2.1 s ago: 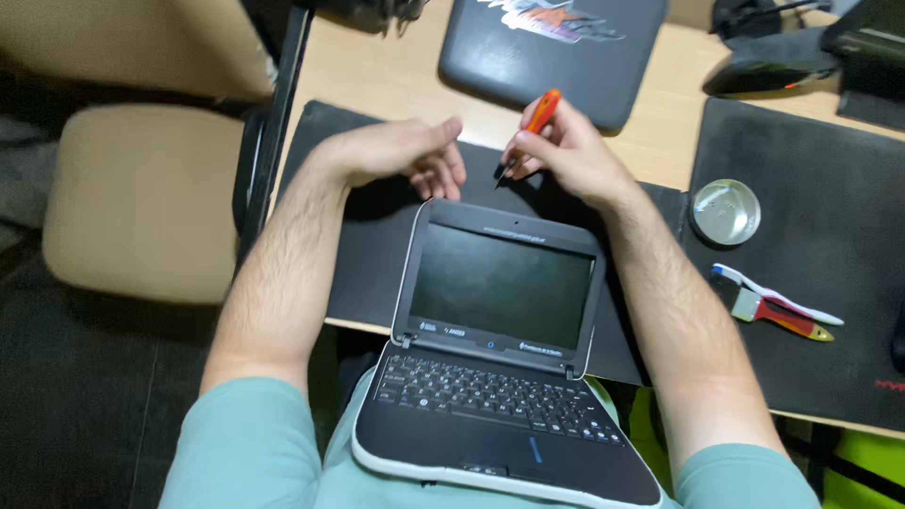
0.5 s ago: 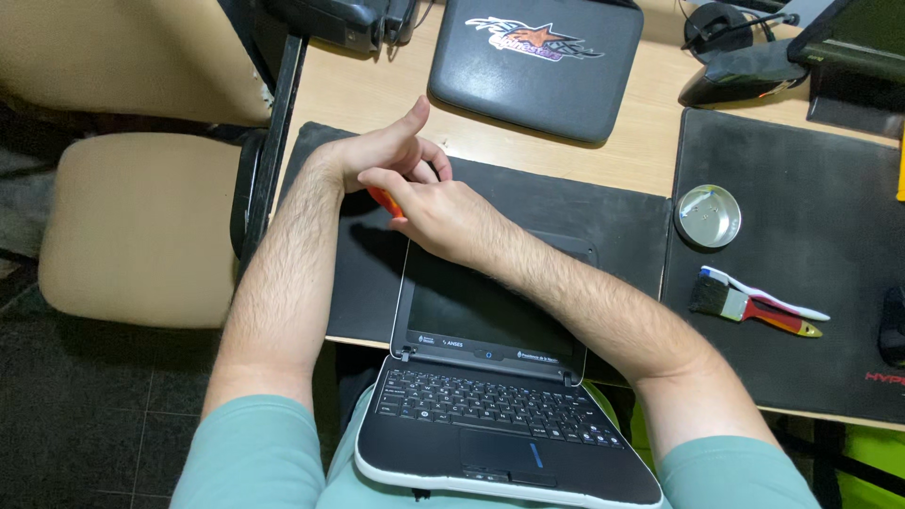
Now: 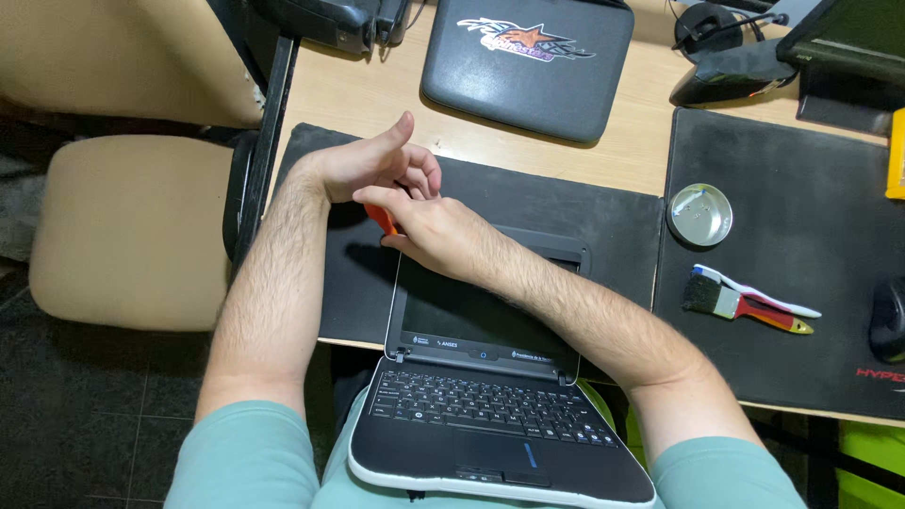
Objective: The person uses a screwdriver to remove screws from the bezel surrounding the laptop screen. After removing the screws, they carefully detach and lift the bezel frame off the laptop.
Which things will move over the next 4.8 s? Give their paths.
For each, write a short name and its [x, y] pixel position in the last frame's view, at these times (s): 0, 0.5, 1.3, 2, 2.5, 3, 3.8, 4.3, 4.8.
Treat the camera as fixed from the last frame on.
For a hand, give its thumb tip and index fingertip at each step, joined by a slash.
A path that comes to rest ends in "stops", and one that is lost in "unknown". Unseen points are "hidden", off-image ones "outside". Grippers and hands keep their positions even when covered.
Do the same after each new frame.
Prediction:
orange-handled screwdriver: [382, 219] [388, 204] [378, 224] [378, 228] [376, 242] [368, 272] [356, 309] [365, 286] [362, 296]
right hand: [383, 236]/[358, 186] [392, 226]/[372, 172] [385, 246]/[355, 200] [381, 250]/[362, 208] [380, 264]/[364, 220] [377, 293]/[352, 250] [371, 317]/[333, 301] [367, 302]/[346, 264] [371, 314]/[342, 273]

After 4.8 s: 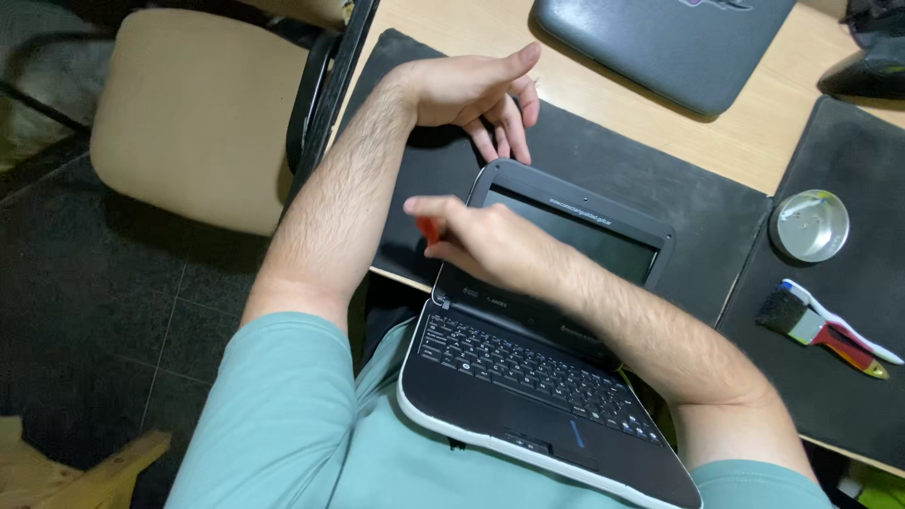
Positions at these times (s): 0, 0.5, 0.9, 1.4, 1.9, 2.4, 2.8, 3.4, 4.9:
orange-handled screwdriver: [428, 230] [428, 237] [430, 225] [431, 227] [444, 238] [458, 250] [767, 186] [760, 184] [504, 244]
left hand: [534, 47]/[525, 125] [545, 80]/[527, 140] [543, 87]/[526, 146] [546, 88]/[526, 147] [542, 93]/[524, 156] [536, 149]/[533, 166] [572, 204]/[566, 187] [592, 229]/[597, 193] [582, 173]/[593, 194]
right hand: [432, 252]/[414, 201] [431, 255]/[412, 216] [433, 249]/[418, 195] [430, 251]/[422, 197] [445, 274]/[387, 269] [453, 261]/[423, 224] [728, 196]/[824, 147] [735, 199]/[794, 143] [494, 259]/[516, 215]

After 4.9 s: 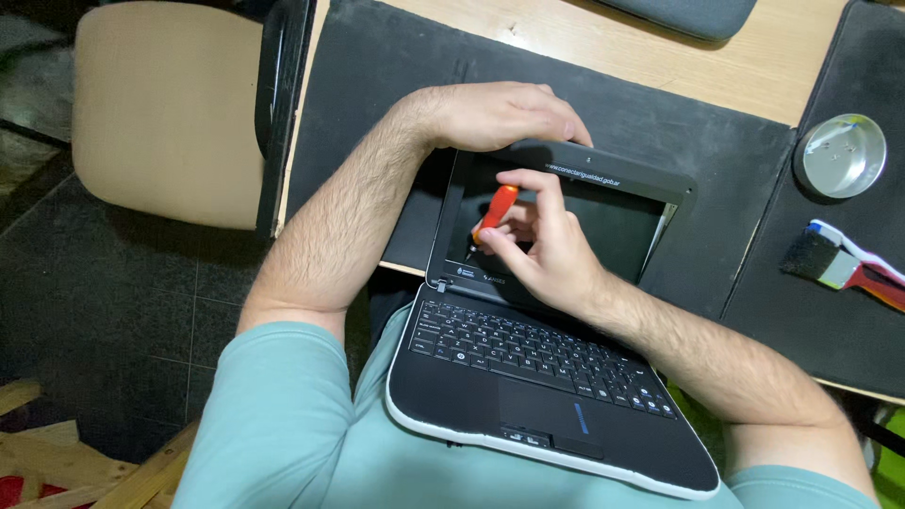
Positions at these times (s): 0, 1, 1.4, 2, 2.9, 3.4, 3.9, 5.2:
orange-handled screwdriver: [493, 216] [492, 210] [490, 219] [516, 225] [534, 238] [533, 243] [550, 234] [743, 218]
left hand: [571, 126]/[587, 147] [572, 129]/[588, 145] [570, 131]/[589, 151] [575, 133]/[592, 148] [578, 133]/[590, 148] [574, 138]/[583, 157] [573, 143]/[588, 156] [519, 166]/[556, 134]
right hand: [485, 234]/[503, 183] [478, 229]/[496, 181] [479, 234]/[490, 190] [507, 245]/[513, 189] [526, 255]/[536, 204] [529, 258]/[533, 215] [539, 253]/[551, 203] [724, 232]/[785, 180]

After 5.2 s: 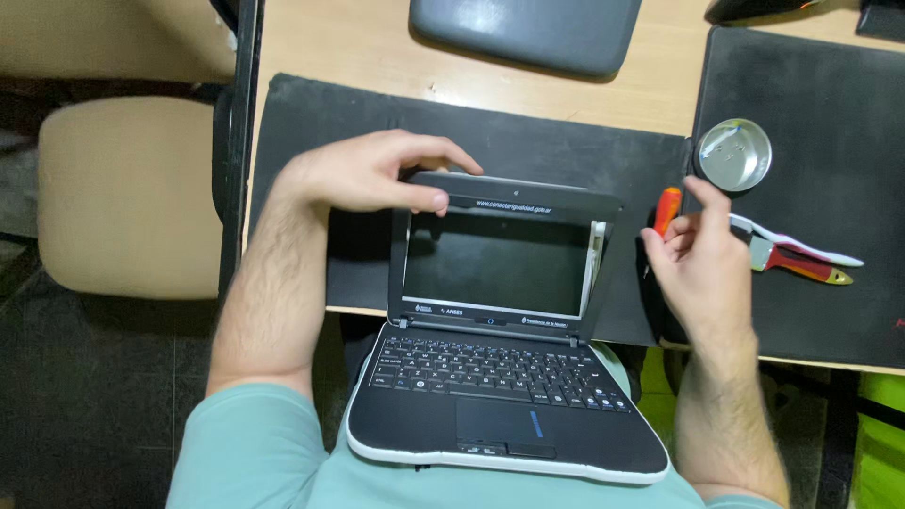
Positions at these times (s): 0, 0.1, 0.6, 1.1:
black laptop screen bezel: [515, 199] [515, 199] [516, 211] [515, 151]
left hand: [448, 204]/[479, 172] [436, 203]/[465, 166] [397, 291]/[420, 251] [395, 245]/[407, 202]
right hand: [651, 236]/[688, 183] [646, 237]/[681, 190] [597, 321]/[612, 303] [584, 323]/[624, 228]

